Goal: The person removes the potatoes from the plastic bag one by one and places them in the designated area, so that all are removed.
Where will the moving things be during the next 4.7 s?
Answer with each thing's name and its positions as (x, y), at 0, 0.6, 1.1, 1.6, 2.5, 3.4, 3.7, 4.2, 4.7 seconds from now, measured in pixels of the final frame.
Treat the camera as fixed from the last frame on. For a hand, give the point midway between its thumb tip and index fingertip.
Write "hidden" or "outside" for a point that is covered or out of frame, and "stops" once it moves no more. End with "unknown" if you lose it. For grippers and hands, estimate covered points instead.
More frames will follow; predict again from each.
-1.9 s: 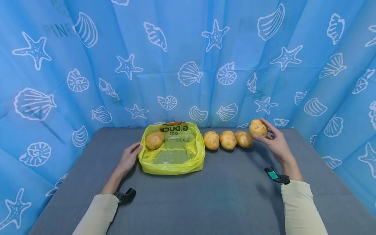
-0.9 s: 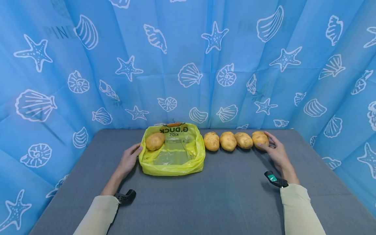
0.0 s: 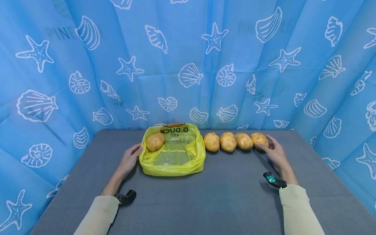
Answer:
right hand: (267, 138) (267, 137) (265, 130) (248, 127) (221, 131) (193, 130) (185, 132) (174, 133) (166, 135)

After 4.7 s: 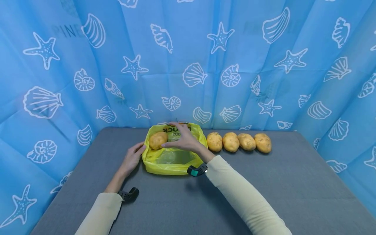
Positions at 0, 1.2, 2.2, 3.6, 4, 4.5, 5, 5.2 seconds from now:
yellow-brown potato: (158, 140) (158, 140) (157, 140) (161, 139) (163, 139) (175, 136) (193, 136) (200, 135)
right hand: (169, 134) (161, 135) (160, 137) (162, 136) (164, 138) (175, 136) (195, 135) (203, 134)

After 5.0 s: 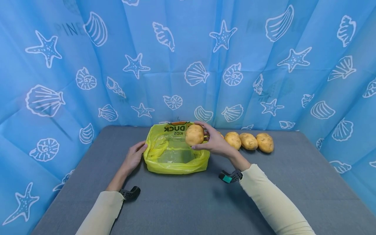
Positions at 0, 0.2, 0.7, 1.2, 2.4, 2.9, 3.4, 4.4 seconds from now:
yellow-brown potato: (194, 135) (202, 135) (222, 131) (242, 129) (279, 134) (283, 138) (283, 142) (282, 142)
right hand: (197, 134) (204, 133) (225, 130) (245, 127) (280, 130) (286, 135) (287, 140) (288, 141)

